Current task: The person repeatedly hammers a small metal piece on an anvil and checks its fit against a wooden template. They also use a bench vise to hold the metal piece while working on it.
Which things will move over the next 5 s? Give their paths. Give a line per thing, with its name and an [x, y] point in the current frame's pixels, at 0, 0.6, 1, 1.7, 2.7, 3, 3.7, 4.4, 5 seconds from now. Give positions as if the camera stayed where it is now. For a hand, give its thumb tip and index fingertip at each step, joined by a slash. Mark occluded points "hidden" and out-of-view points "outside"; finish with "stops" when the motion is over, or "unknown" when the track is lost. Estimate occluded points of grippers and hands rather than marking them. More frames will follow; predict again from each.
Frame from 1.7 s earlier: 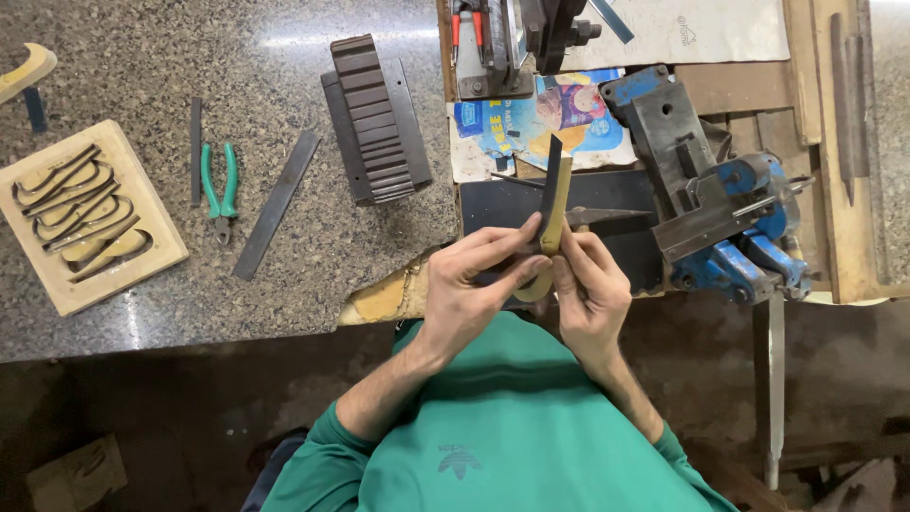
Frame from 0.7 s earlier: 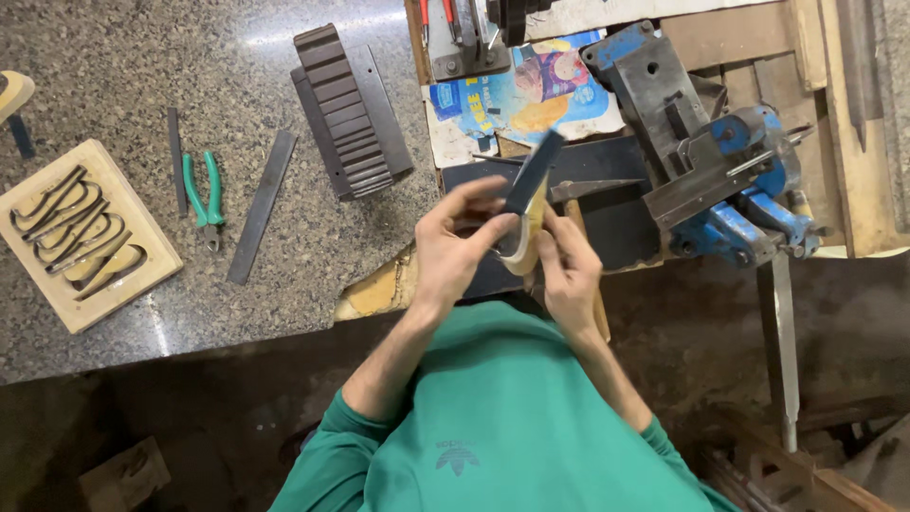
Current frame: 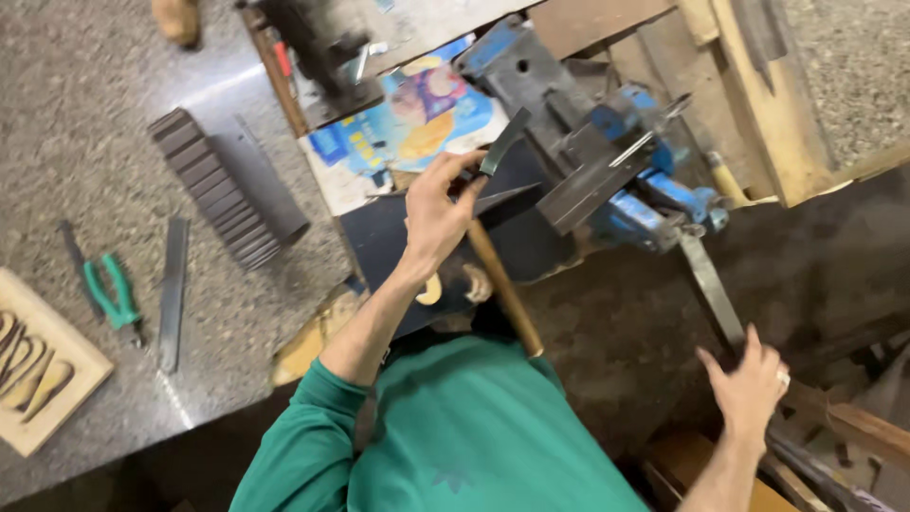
curved dark steel strip: [496, 151] [560, 83] [563, 89] [566, 96] [515, 220] [406, 245] [329, 229] [409, 282] [426, 275]
curved wooden template: [429, 286] [429, 286] [429, 286] [429, 286] [429, 286] [429, 286] [359, 268] [430, 278] [449, 297]
long steel lever of the blue bending vise: [714, 299] [725, 321] [705, 320] [709, 323] [686, 338] stops
left hand: [485, 183]/[484, 155] [540, 105]/[554, 82] [537, 104]/[558, 84] [537, 117]/[559, 94] [492, 249]/[488, 229] [411, 279]/[399, 244] [339, 275]/[338, 244] [414, 305]/[411, 259] [420, 330]/[420, 287]
right hand: [710, 343]/[751, 334] [771, 396]/[794, 405] [722, 379]/[739, 380] [735, 385]/[748, 384] [487, 268]/[493, 266] [412, 290]/[423, 288] [362, 302]/[370, 271] [439, 312]/[438, 280] [444, 334]/[455, 302]

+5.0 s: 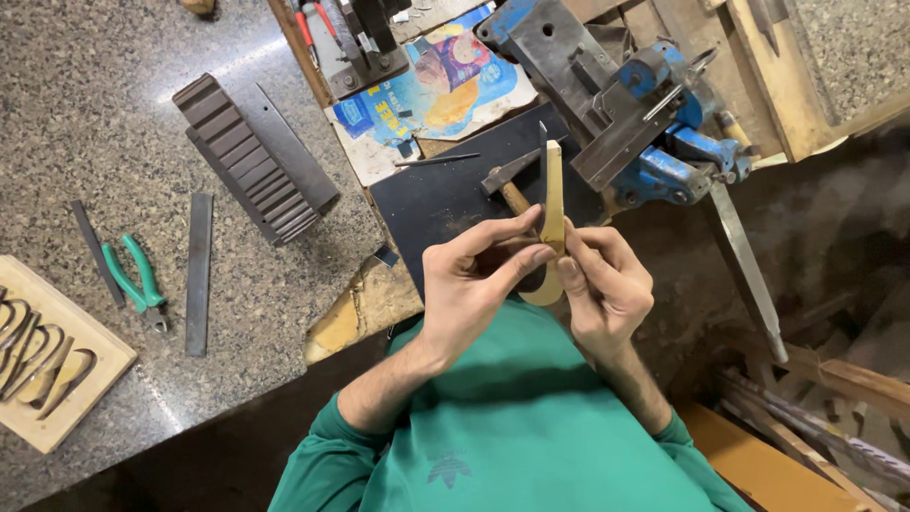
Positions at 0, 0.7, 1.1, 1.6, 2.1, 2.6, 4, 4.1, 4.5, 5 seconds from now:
curved dark steel strip: [543, 196] [545, 202] [539, 201] [535, 202] [529, 208] [490, 200] [328, 338] [331, 347] [327, 351] [316, 354]
curved wooden template: [555, 223] [558, 224] [558, 227] [562, 226] [555, 228] [511, 224] [351, 330] [354, 340] [349, 351] [348, 344]
small blue steel offcut: [387, 256] [387, 256] [387, 256] [387, 256] [387, 256] [387, 256] [387, 256] [387, 256] [374, 247] [338, 276]
left hand: [541, 251]/[535, 209] [542, 258]/[538, 215] [536, 257]/[536, 217] [531, 259]/[535, 218] [528, 268]/[528, 223] [496, 261]/[489, 236] [315, 351]/[317, 341] [317, 356]/[319, 347] [317, 365]/[316, 357] [309, 367]/[309, 362]
right hand: [558, 256]/[567, 223] [561, 257]/[567, 226] [564, 260]/[567, 234] [566, 261]/[568, 236] [555, 264]/[558, 239] [498, 287]/[506, 261] [392, 252]/[397, 237] [388, 248]/[390, 234] [389, 247]/[379, 234] [386, 237]/[377, 230]

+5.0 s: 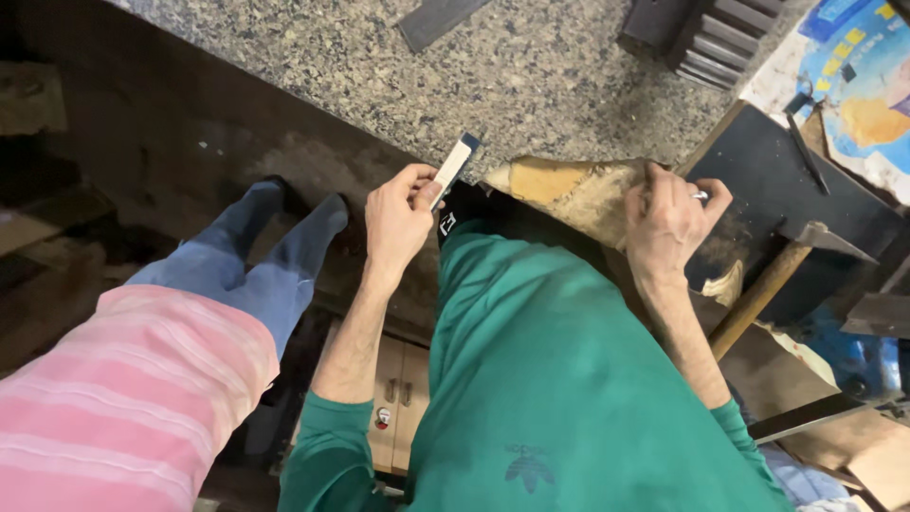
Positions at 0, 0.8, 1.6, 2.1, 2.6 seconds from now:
curved dark steel strip: [454, 178] [472, 156] [473, 157] [469, 161] [464, 151]
curved wooden template: [446, 174] [463, 161] [462, 163] [460, 166] [451, 146]
small blue steel offcut: [578, 162] [479, 119] [481, 126] [478, 130] [551, 69]
left hand: [435, 180]/[437, 173] [447, 174]/[449, 164] [446, 177]/[447, 168] [442, 180]/[444, 169] [443, 148]/[439, 131]
right hand: [639, 182]/[649, 171] [489, 137]/[486, 122] [496, 150]/[487, 133] [495, 154]/[483, 133] [559, 111]/[566, 78]

